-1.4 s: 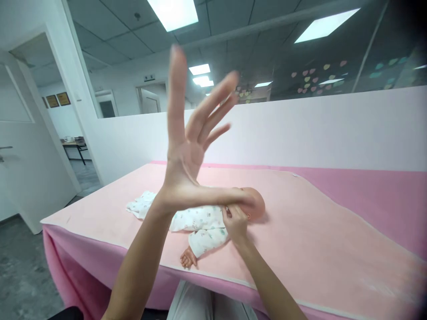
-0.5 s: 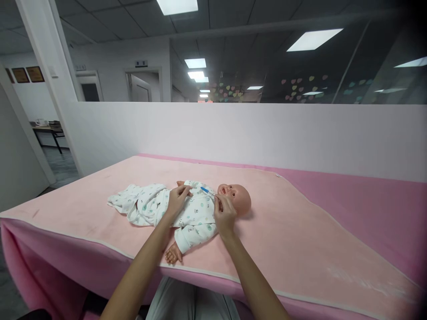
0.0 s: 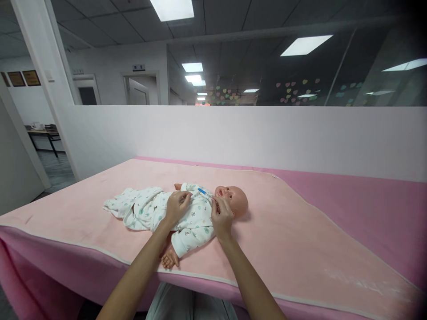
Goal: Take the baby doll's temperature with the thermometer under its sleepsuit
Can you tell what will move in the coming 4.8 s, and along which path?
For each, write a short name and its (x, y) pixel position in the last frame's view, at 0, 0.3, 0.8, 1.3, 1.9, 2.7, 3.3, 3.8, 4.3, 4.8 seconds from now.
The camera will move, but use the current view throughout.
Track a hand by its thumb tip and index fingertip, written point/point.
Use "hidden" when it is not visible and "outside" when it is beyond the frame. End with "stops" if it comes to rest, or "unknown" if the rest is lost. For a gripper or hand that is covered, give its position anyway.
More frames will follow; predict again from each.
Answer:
glass thermometer with blue end: (207, 196) (205, 194) (206, 185) (229, 176) (244, 232) (240, 243) stops
left hand: (189, 195)/(193, 197) (190, 195)/(192, 190) (185, 196)/(184, 186) (179, 195)/(181, 189) (180, 197)/(185, 194) (182, 197)/(187, 196) (183, 197)/(188, 196) (183, 198)/(188, 197) (184, 197)/(189, 197) (201, 192)/(203, 194)
right hand: (215, 200)/(211, 198) (214, 201)/(209, 197) (220, 186)/(219, 186) (233, 181)/(228, 184) (253, 235)/(251, 234) (226, 191)/(220, 196) (222, 184)/(216, 190) (225, 186)/(220, 189) (223, 184)/(217, 195) (244, 228)/(242, 225)

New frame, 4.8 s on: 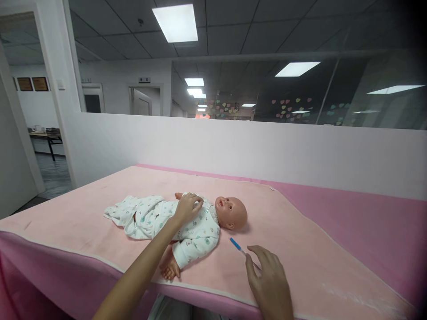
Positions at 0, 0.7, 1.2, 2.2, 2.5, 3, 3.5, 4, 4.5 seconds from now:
left hand: (202, 203)/(204, 205) (200, 211)/(205, 210) (201, 208)/(206, 208) (191, 212)/(194, 210) (188, 212)/(192, 210) (191, 212)/(193, 210) (190, 213)/(193, 213) (190, 212)/(191, 212) (194, 214)/(194, 213)
right hand: (243, 240)/(242, 237) (205, 208)/(200, 207) (205, 211)/(200, 205) (209, 212)/(204, 209) (198, 214)/(195, 215) (200, 213)/(197, 212) stops

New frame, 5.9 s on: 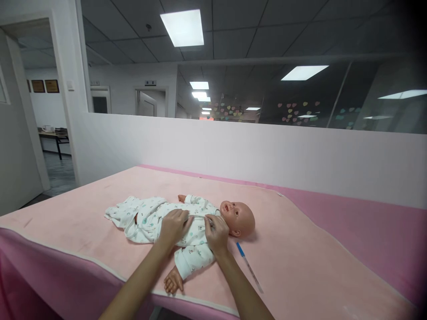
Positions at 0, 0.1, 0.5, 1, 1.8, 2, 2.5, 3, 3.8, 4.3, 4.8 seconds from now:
left hand: (190, 216)/(188, 215) (184, 219)/(182, 216) (181, 223)/(185, 221) (177, 218)/(179, 220) (177, 217)/(179, 214) (176, 218)/(180, 213) (176, 220)/(183, 213) (176, 219)/(183, 214) (177, 220)/(183, 215) (178, 220)/(183, 220) (175, 222)/(179, 222)

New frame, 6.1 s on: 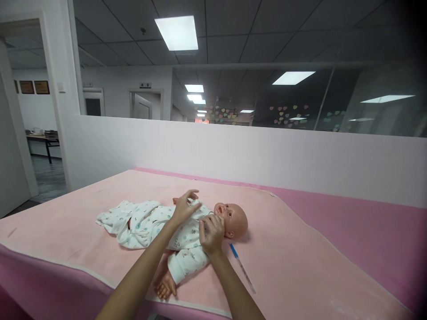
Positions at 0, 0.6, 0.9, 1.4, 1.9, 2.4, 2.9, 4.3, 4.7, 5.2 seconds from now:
left hand: (197, 204)/(199, 193) (198, 208)/(200, 212) (193, 205)/(196, 206) (191, 205)/(196, 205) (195, 205)/(200, 200) (191, 203)/(194, 204) (193, 211)/(194, 206) (200, 219)/(196, 203) stops
right hand: (203, 222)/(200, 225) (242, 247)/(246, 259) (254, 271)/(256, 284) (201, 212)/(198, 216) (203, 213)/(200, 215) (204, 213)/(200, 216) (203, 218)/(200, 216) (241, 206)/(230, 212) (237, 209)/(231, 209) (236, 209)/(231, 211)

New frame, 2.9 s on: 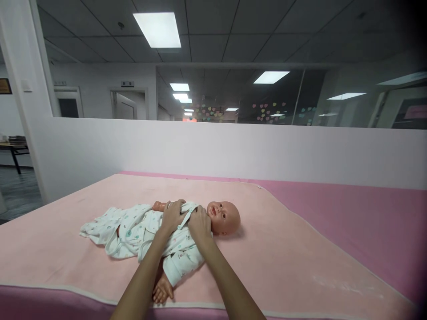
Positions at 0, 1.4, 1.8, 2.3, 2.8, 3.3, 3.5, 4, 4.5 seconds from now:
left hand: (186, 209)/(186, 204) (194, 217)/(188, 202) stops
right hand: (196, 215)/(193, 214) (232, 200)/(222, 206) (228, 203)/(223, 204) (228, 203)/(223, 205) (228, 203)/(223, 205) (228, 204)/(223, 205) (228, 203)/(225, 198) (228, 203)/(225, 202) (228, 203)/(224, 204)

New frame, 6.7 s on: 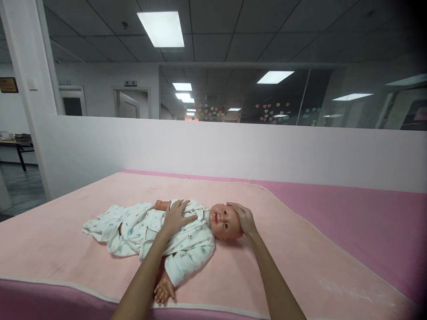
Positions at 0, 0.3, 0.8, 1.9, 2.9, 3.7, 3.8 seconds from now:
glass thermometer with blue end: hidden hidden hidden hidden (212, 205) (197, 207) (197, 207)
left hand: (196, 216)/(190, 202) (196, 216)/(190, 202) (194, 213)/(192, 203) (192, 211)/(194, 214) (197, 216)/(194, 225) (177, 204)/(178, 206) (176, 205)/(176, 206)
right hand: (232, 203)/(227, 204) (232, 204)/(229, 200) (235, 204)/(230, 203) (200, 215)/(198, 217) (229, 203)/(226, 203) (212, 213)/(210, 208) (211, 213)/(209, 208)

